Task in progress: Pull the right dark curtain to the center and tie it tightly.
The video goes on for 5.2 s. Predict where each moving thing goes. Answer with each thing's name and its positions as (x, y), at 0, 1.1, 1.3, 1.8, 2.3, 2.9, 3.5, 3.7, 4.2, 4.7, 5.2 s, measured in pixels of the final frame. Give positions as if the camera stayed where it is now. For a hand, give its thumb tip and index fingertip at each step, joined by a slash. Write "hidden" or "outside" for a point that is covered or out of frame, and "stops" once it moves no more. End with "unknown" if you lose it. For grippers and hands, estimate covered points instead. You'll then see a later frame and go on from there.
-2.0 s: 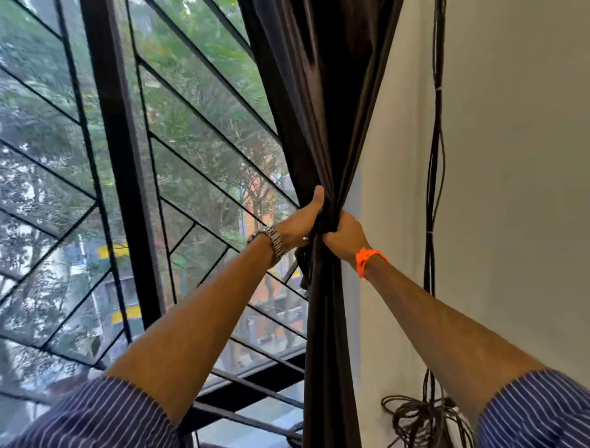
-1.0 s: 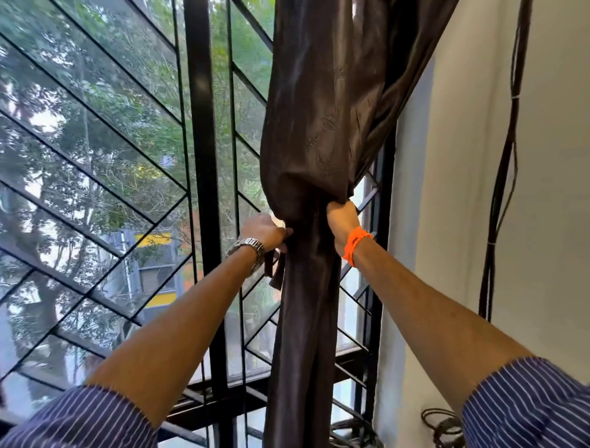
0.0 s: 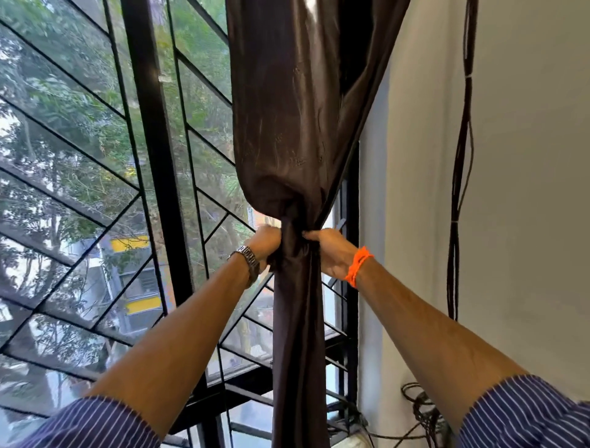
dark brown curtain: (297, 203) (340, 207) (328, 203) (322, 196) (336, 200) (340, 199) (353, 198) (355, 202) (354, 206) (353, 200) (358, 202)
dark fabric curtain tie: (293, 242) (335, 231) (327, 230) (325, 232) (330, 237) (338, 231) (359, 229) (361, 236) (361, 241) (362, 243) (361, 238)
left hand: (281, 238)/(286, 247) (311, 238)/(315, 239) (313, 233)/(316, 228) (321, 239)/(323, 230) (334, 245)/(321, 238) (340, 247)/(325, 250) (344, 245)/(344, 246) (349, 245)/(346, 246) (348, 245)/(339, 238) (362, 235)/(343, 230) (353, 229)/(346, 227)
right hand: (304, 240)/(293, 239) (344, 249)/(344, 231) (327, 242)/(326, 214) (317, 221)/(323, 216) (342, 243)/(319, 235) (336, 231)/(336, 229) (347, 228)/(351, 218) (351, 234)/(360, 228) (362, 257)/(362, 233) (361, 250)/(365, 236) (360, 252)/(355, 243)

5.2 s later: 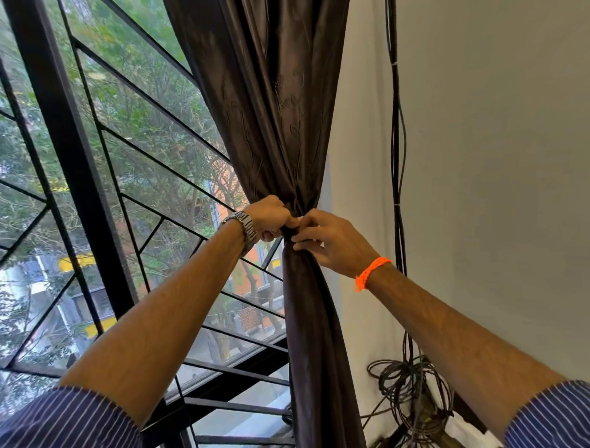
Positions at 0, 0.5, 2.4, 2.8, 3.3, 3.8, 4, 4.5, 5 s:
dark brown curtain: (293, 194) (293, 198) (277, 162) (253, 164) (11, 169) outside hidden hidden hidden
dark fabric curtain tie: (291, 231) (295, 231) outside stops
left hand: (293, 222)/(283, 221) (294, 226)/(273, 220) (304, 79)/(261, 54) (249, 60)/(243, 59) (22, 21)/(29, 26) outside unknown
right hand: (300, 244)/(294, 236) (304, 224)/(303, 229) (292, 138)/(290, 155) (246, 131)/(238, 125) (50, 121)/(41, 116) outside unknown

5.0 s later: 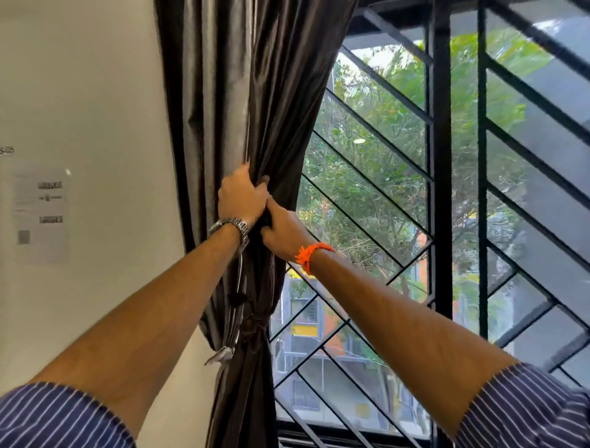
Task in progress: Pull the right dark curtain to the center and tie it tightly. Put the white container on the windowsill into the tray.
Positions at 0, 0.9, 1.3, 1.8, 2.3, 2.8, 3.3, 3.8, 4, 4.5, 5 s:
dark brown curtain: (260, 249) (351, 250) outside stops
left hand: (268, 176)/(258, 174) (335, 267)/(359, 220) (441, 272)/(444, 227) (516, 330)/(505, 286) (517, 409)/(499, 363) outside outside outside outside outside outside
right hand: (269, 234)/(264, 198) (382, 299)/(375, 247) (469, 298)/(463, 250) (567, 336)/(562, 289) (544, 407)/(542, 361) outside outside outside outside outside outside

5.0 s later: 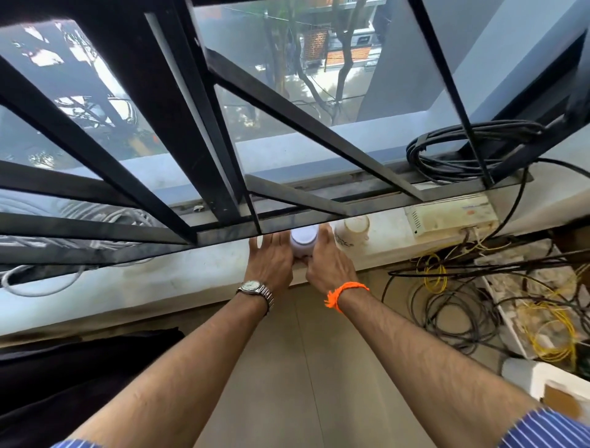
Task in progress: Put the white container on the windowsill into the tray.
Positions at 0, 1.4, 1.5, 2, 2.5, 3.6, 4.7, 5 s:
white bowl-shaped container: (304, 239) (496, 273) outside hidden hidden hidden hidden hidden
left hand: (282, 264)/(286, 244) (516, 280)/(412, 189) outside/(462, 181) unknown
right hand: (312, 258)/(318, 227) outside/(535, 225) outside unknown

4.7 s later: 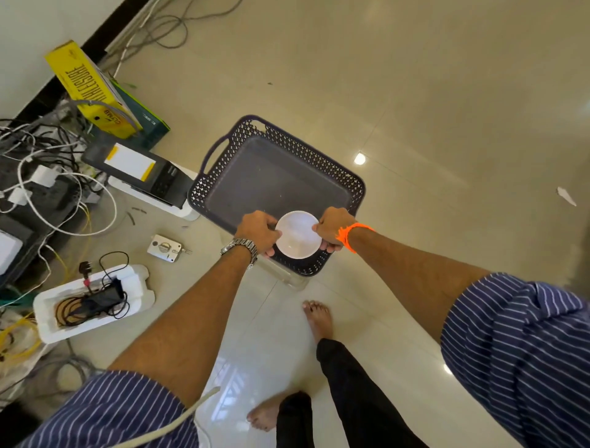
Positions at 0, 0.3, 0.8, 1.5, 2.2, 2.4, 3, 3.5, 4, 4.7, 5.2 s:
left hand: (278, 232)/(277, 226) (281, 233)/(279, 230) (273, 222)/(262, 211) outside unknown
right hand: (320, 228)/(321, 236) (329, 233)/(327, 239) (309, 212)/(322, 224) outside outside unknown

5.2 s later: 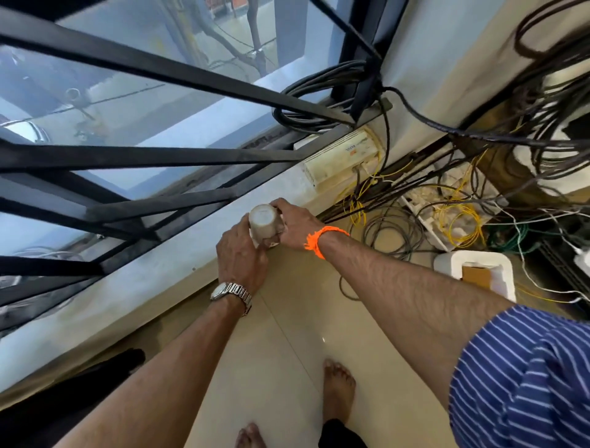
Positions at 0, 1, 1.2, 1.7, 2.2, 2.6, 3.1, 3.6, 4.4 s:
small cream cup: (265, 223) (49, 319) hidden hidden hidden hidden hidden outside outside
left hand: (263, 243)/(250, 218) (5, 316)/(41, 346) unknown
right hand: (274, 248)/(280, 226) (80, 380)/(155, 232) unknown

